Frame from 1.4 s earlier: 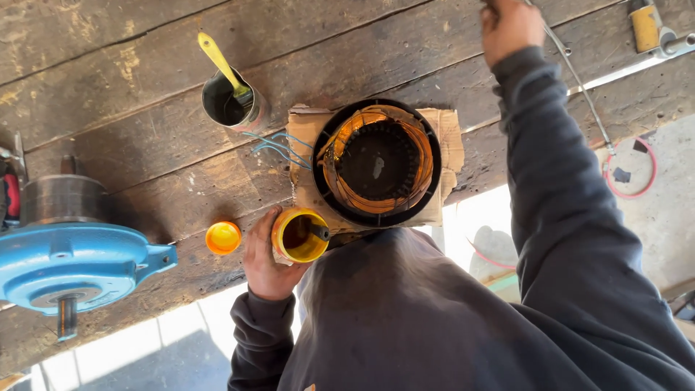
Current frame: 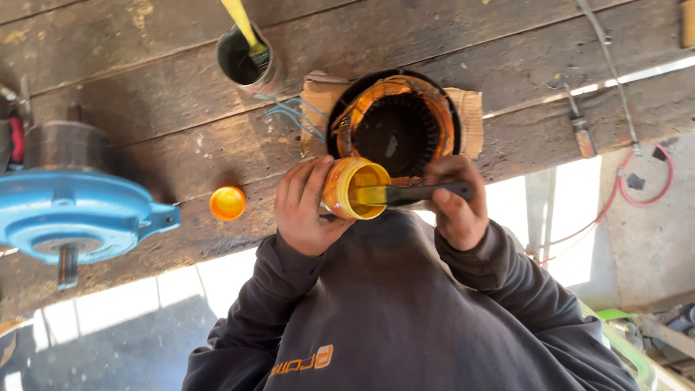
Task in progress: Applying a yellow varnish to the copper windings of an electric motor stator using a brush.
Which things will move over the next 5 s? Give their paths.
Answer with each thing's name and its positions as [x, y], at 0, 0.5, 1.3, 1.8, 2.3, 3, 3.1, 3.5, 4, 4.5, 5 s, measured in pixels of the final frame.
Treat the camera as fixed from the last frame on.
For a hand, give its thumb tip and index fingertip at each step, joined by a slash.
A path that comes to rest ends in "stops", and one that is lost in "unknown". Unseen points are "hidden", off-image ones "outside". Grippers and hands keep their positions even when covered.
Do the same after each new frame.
yellow varnish jar: [354, 189] [334, 176] [283, 182] [281, 181] [278, 184] [281, 192] [283, 195] [286, 191] [279, 194] [290, 201] [325, 193]
black-handled paintbrush with yellow bristles: [410, 194] [483, 133] [476, 106] [444, 107] [438, 161] [439, 150] [438, 158] [436, 161] [428, 158] [430, 156] [420, 224]
left hand: [358, 209]/[326, 157] [347, 200]/[307, 150] [308, 200]/[255, 154] [304, 203]/[255, 153] [302, 201]/[251, 154] [303, 210]/[257, 161] [305, 208]/[259, 160] [306, 208]/[260, 160] [302, 214]/[255, 164] [305, 217]/[266, 169] [326, 216]/[304, 160]
right hand: [441, 193]/[445, 182] [522, 127]/[525, 125] [490, 84]/[503, 96] [456, 102]/[471, 106] [432, 168]/[449, 167] [431, 155]/[450, 152] [433, 157]/[451, 154] [434, 159]/[445, 156] [428, 157]/[441, 153] [425, 159]/[444, 155] [440, 237]/[453, 219]

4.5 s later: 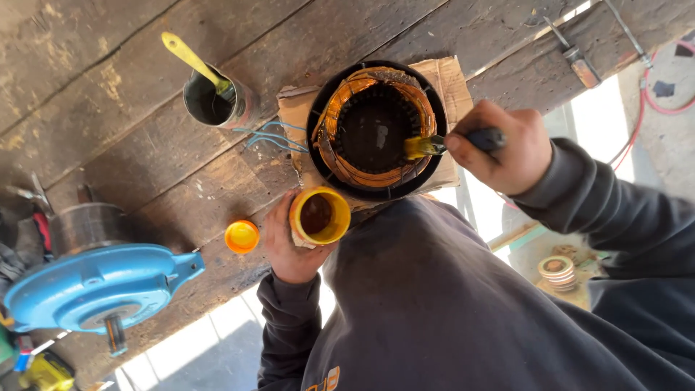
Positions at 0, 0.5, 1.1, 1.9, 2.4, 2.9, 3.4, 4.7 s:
yellow varnish jar: [319, 217] [352, 203] [352, 199] [355, 196] [352, 200] [339, 200] [338, 194] [288, 318]
black-handled paintbrush with yellow bristles: [451, 143] [455, 217] [371, 208] [508, 171] [513, 138] [498, 182] [504, 163] [440, 190]
left hand: [337, 230]/[290, 193] [358, 224]/[324, 175] [360, 211]/[322, 176] [367, 213]/[323, 173] [369, 219]/[321, 176] [364, 212]/[314, 173] [366, 209]/[312, 166] [326, 321]/[258, 304]
right hand: [446, 148]/[465, 139] [479, 226]/[489, 206] [375, 235]/[369, 194] [544, 170]/[547, 156] [527, 142]/[542, 145] [519, 200]/[528, 197] [530, 180]/[543, 173] [448, 207]/[459, 210]

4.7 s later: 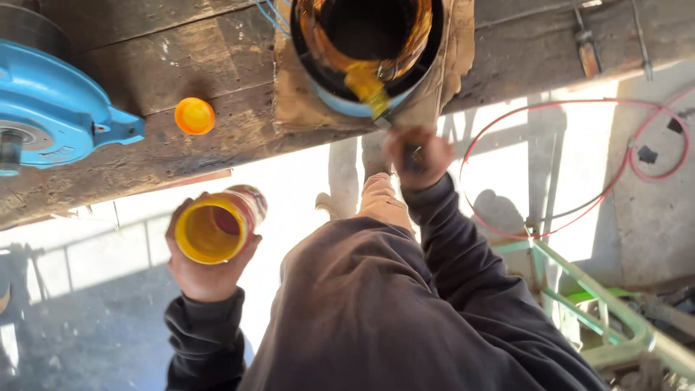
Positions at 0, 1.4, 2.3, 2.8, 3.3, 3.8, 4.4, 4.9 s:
yellow varnish jar: [217, 226] [212, 237] [276, 242] [419, 230] [427, 230] [422, 190] [457, 151] [475, 116]
black-handled paintbrush with yellow bristles: [389, 119] [360, 96] [446, 89] [490, 39] outside outside [410, 30] [404, 22]
left hand: [260, 240]/[186, 203] [242, 256]/[183, 212] [305, 259]/[248, 220] [445, 241]/[390, 212] [451, 239]/[397, 218] [445, 203]/[395, 169] [485, 149]/[422, 150] [505, 112]/[438, 122]
right hand: [396, 139]/[405, 142] [351, 111]/[365, 116] [457, 87]/[465, 92] [509, 38]/[502, 40] outside/[528, 6] outside [423, 25]/[437, 18] [414, 3]/outside

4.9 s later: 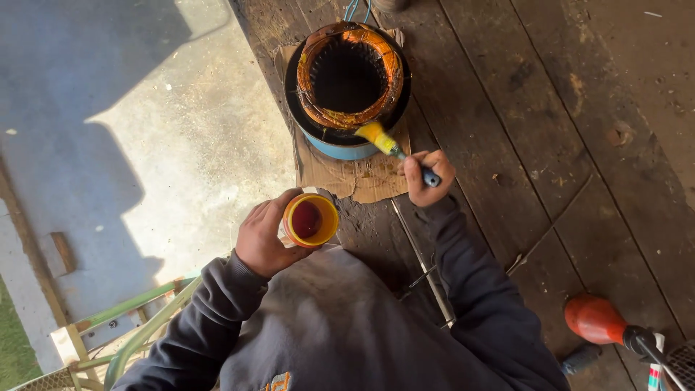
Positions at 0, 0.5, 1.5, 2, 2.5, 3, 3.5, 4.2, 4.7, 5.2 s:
yellow varnish jar: [308, 220] [316, 222] [305, 185] [289, 175] [289, 181] [279, 154] [263, 138] [262, 130] [267, 124] [267, 118]
black-handled paintbrush with yellow bristles: [399, 154] [391, 173] [328, 204] [295, 196] [302, 225] [403, 203] [423, 197] [443, 214] [396, 209] [420, 227]
left hand: [316, 244]/[299, 189] [325, 243]/[305, 190] [304, 200]/[301, 152] [285, 185]/[294, 142] [273, 193]/[305, 153] [263, 170]/[292, 124] [255, 163]/[273, 106] [257, 155]/[275, 99] [259, 148]/[279, 92] [258, 144]/[279, 86]
right hand: [411, 160]/[421, 169] [402, 187]/[416, 190] [314, 201]/[335, 195] [278, 197]/[300, 179] [287, 240]/[312, 244] [416, 224]/[424, 222] [442, 211]/[444, 216] [449, 225]/[454, 238] [384, 219]/[398, 217] [398, 244]/[400, 229]

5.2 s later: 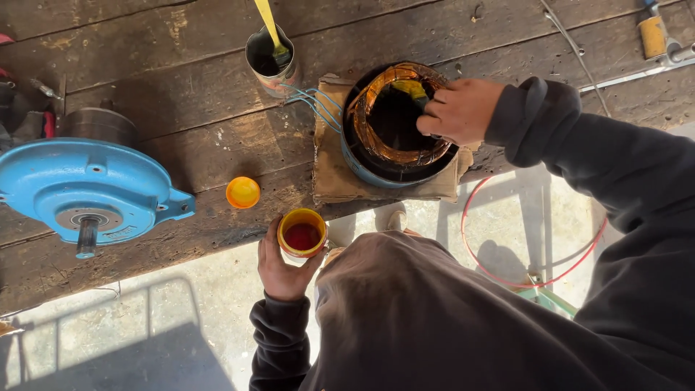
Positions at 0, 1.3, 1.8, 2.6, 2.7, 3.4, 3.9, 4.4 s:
yellow varnish jar: [302, 235] [302, 233] [302, 233] [294, 233] [289, 234] [275, 237] [267, 239] [271, 233]
black-handled paintbrush with yellow bristles: [424, 102] [373, 112] [407, 103] [382, 162] [374, 167] [370, 156] [384, 159] [421, 182]
left hand: [324, 249]/[276, 217] [323, 246]/[276, 216] [322, 246]/[276, 216] [315, 248]/[269, 215] [310, 249]/[264, 216] [294, 255]/[254, 215] [288, 255]/[245, 219] [289, 252]/[253, 211]
right hand: [438, 126]/[424, 122] [382, 116]/[388, 106] [409, 97]/[415, 94] [374, 169]/[388, 166] [374, 189]/[379, 188] [359, 175]/[360, 174] [377, 181]/[378, 180] [411, 203]/[415, 201]

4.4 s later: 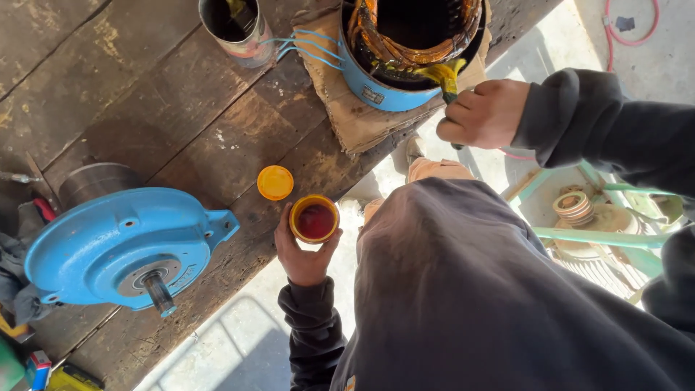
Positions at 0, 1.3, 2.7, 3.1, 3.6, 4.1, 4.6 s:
yellow varnish jar: [314, 219] [372, 206] [490, 153] [363, 133] [321, 146] [315, 148] [312, 147]
black-handled paintbrush with yellow bristles: [451, 100] [496, 86] [524, 131] [456, 36] outside outside [393, 18]
left hand: [339, 231]/[286, 206] [390, 220]/[349, 185] [493, 165]/[464, 141] [375, 156]/[330, 116] [334, 162]/[294, 126] stops
right hand: [447, 128]/[452, 124] [517, 95]/[502, 97] [532, 137]/[531, 114] [473, 4]/[470, 18] outside outside [382, 7]/outside

